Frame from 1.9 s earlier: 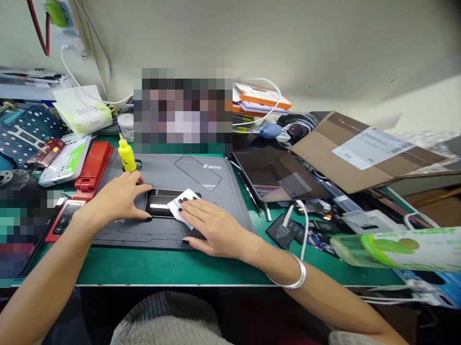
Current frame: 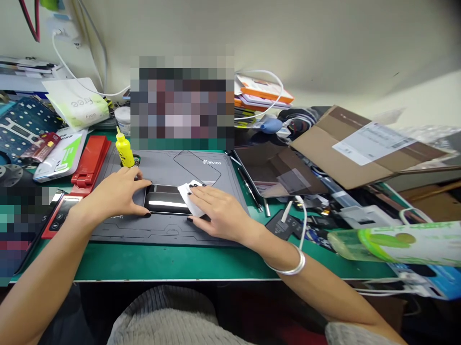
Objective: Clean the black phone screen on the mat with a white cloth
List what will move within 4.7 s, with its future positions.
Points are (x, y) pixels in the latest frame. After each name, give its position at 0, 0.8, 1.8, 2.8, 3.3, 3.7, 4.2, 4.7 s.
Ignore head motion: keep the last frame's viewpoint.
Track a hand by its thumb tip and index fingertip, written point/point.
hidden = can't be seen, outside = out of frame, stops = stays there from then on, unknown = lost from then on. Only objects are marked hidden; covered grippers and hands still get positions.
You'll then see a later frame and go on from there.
right hand: (190, 216)/(185, 200) (192, 217)/(188, 207) (190, 220)/(186, 210) (195, 213)/(191, 205) (191, 217)/(189, 208) (194, 213)/(190, 205) stops

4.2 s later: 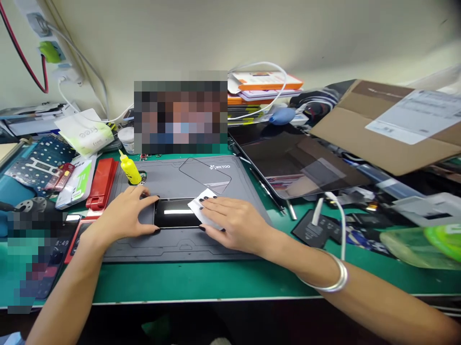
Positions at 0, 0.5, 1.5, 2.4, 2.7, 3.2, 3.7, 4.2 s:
white cleaning cloth: (205, 207) (201, 207) (199, 208) (186, 204) (183, 209) (206, 207) stops
right hand: (202, 227)/(198, 215) (200, 226)/(199, 218) (201, 230)/(195, 218) (190, 223)/(183, 214) (192, 231)/(182, 216) (205, 225)/(201, 219) (208, 222)/(199, 210) (205, 225)/(201, 218)

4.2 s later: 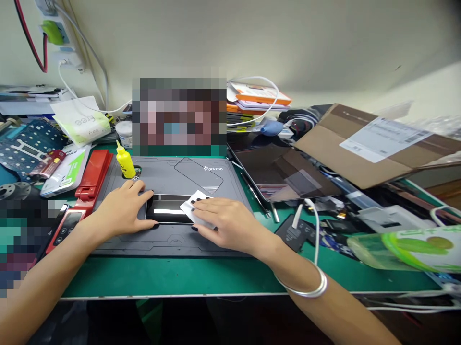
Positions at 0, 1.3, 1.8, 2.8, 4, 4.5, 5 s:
white cleaning cloth: (196, 206) (195, 211) (194, 212) (191, 205) (188, 208) (185, 211) (182, 214)
left hand: (153, 221)/(150, 197) (158, 229)/(152, 204) (153, 226)/(149, 202) (151, 223)/(150, 198) stops
right hand: (195, 223)/(191, 216) (200, 227)/(190, 213) (197, 227)/(190, 220) (192, 232)/(184, 212) (190, 242)/(179, 213) (190, 243)/(178, 218) (190, 247)/(175, 222)

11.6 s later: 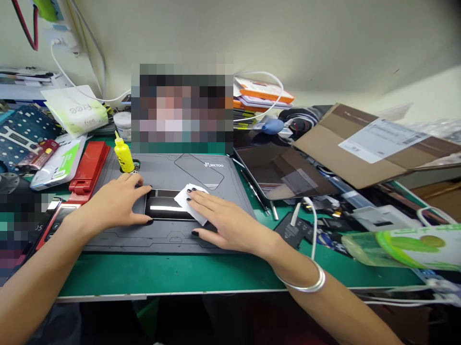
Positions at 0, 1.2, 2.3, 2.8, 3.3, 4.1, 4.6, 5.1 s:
white cleaning cloth: (192, 201) (188, 204) (181, 211) (181, 209) (181, 210) (181, 211) (181, 208) (188, 202)
right hand: (194, 235)/(184, 207) (192, 234)/(181, 209) (186, 252)/(175, 220) (187, 249)/(175, 217) (187, 249)/(174, 219) (186, 254)/(174, 219) (185, 245)/(175, 214) (189, 233)/(179, 207)

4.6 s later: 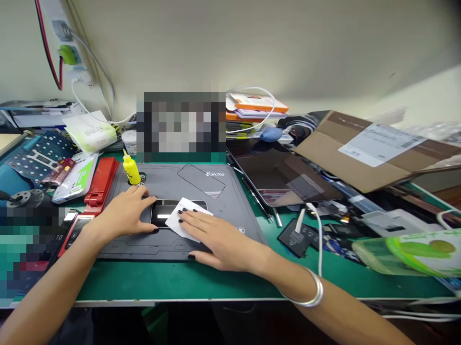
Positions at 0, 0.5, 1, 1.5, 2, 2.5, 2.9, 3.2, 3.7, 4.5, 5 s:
white cleaning cloth: (186, 218) (192, 211) (188, 210) (191, 209) stops
right hand: (191, 253)/(180, 223) (194, 242)/(184, 216) (194, 244)/(181, 219) (196, 241)/(185, 214) (196, 240)/(182, 213) (199, 242)/(186, 215) (198, 242)/(187, 216) (198, 241)/(188, 214) (198, 243)/(187, 217) (198, 240)/(187, 214) (196, 245)/(185, 216)

